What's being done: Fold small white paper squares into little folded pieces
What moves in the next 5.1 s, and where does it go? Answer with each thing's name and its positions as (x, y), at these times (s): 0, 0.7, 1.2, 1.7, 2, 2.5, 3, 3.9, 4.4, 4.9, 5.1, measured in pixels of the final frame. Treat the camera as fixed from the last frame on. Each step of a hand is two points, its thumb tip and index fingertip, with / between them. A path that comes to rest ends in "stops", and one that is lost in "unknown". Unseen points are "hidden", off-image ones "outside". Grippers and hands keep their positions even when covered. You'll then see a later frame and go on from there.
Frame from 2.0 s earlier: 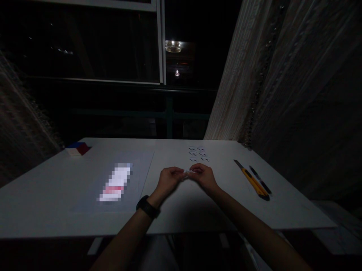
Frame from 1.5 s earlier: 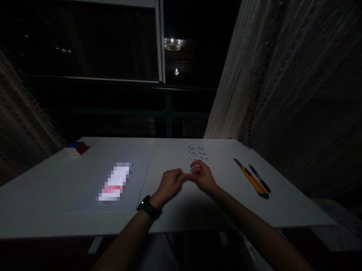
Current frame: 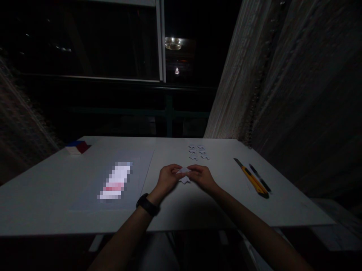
small white folded paper: (184, 176) (184, 174) (185, 175) (186, 175) (186, 168) (187, 169) (186, 169) (186, 173) stops
right hand: (186, 174)/(187, 171) (188, 174)/(187, 170) (190, 172)/(188, 168) (188, 172)/(189, 168) (192, 169)/(190, 168) (189, 172)/(188, 169) (188, 173)/(187, 168) (189, 178)/(189, 173) stops

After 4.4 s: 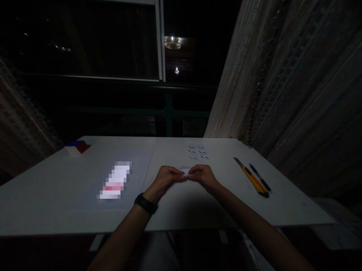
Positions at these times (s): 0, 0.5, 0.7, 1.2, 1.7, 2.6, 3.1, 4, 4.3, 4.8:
small white folded paper: (186, 172) (185, 172) (186, 172) (185, 168) (188, 167) (188, 166) (186, 165) (184, 165) (183, 164) (181, 166)
left hand: (186, 179)/(184, 174) (186, 178)/(183, 174) (187, 177)/(183, 176) (188, 174)/(184, 167) (187, 174)/(185, 167) (186, 171)/(184, 163) (186, 171)/(182, 161) (186, 170)/(178, 158) (184, 169)/(177, 159) (179, 164)/(173, 157)
right hand: (188, 178)/(190, 174) (187, 178)/(189, 174) (187, 177)/(190, 174) (189, 174)/(192, 171) (191, 174)/(196, 169) (188, 174)/(192, 172) (187, 173)/(195, 167) (184, 176)/(189, 162) (183, 173)/(188, 161) (184, 166)/(188, 160)

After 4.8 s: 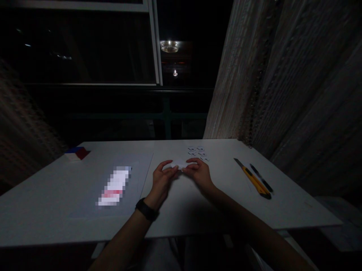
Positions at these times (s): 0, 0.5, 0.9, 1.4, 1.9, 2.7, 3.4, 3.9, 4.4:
left hand: (178, 168)/(172, 161) (182, 170)/(174, 162) (183, 172)/(176, 164) (186, 174)/(178, 162) (184, 174)/(179, 168) (186, 175)/(182, 171) stops
right hand: (183, 169)/(188, 163) (184, 174)/(190, 164) (183, 178)/(186, 166) (183, 176)/(189, 162) (180, 180)/(184, 164) (180, 180)/(184, 166) (180, 176)/(184, 176) (178, 180)/(185, 178) (180, 181)/(184, 170)

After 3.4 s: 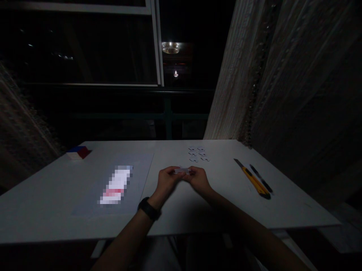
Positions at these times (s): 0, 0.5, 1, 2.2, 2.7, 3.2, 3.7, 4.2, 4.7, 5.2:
small white folded paper: (182, 171) (183, 174) (184, 173) (183, 170) (181, 172) (186, 180) (186, 179) (185, 172) stops
left hand: (186, 174)/(182, 170) (186, 176)/(182, 174) (186, 176)/(182, 173) (188, 178)/(181, 167) (187, 179)/(180, 169) (188, 185)/(187, 176) (185, 177)/(182, 169) (186, 179)/(183, 170) (188, 180)/(181, 169) (185, 175)/(180, 167)
right hand: (181, 175)/(185, 176) (179, 179)/(186, 177) (180, 180)/(184, 169) (183, 181)/(187, 168) (189, 183)/(188, 161) (191, 183)/(187, 178) (191, 181)/(188, 176) (191, 178)/(188, 173) stops

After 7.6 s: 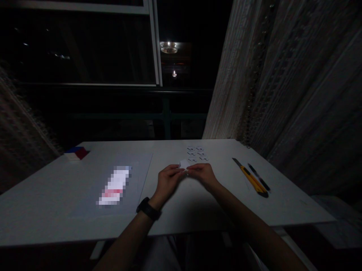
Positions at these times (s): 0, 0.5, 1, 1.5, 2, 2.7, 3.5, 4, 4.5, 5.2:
left hand: (184, 173)/(184, 171) (183, 173)/(183, 167) (185, 173)/(182, 165) (184, 174)/(181, 169) (186, 172)/(180, 163) stops

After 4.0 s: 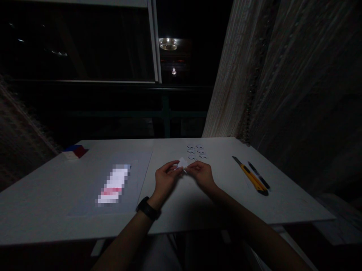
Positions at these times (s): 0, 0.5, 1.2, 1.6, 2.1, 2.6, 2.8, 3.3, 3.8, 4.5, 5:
left hand: (183, 169)/(179, 162) (183, 168)/(179, 162) (182, 167)/(179, 164) (183, 168)/(179, 165) (183, 170)/(177, 161) (182, 170)/(178, 162) (182, 170)/(178, 162) (186, 165)/(178, 163) stops
right hand: (185, 168)/(188, 169) (185, 168)/(189, 167) (186, 169)/(188, 168) (186, 169)/(190, 169) (187, 171)/(193, 169) (184, 172)/(190, 169) (183, 172)/(189, 169) (189, 166)/(197, 167) stops

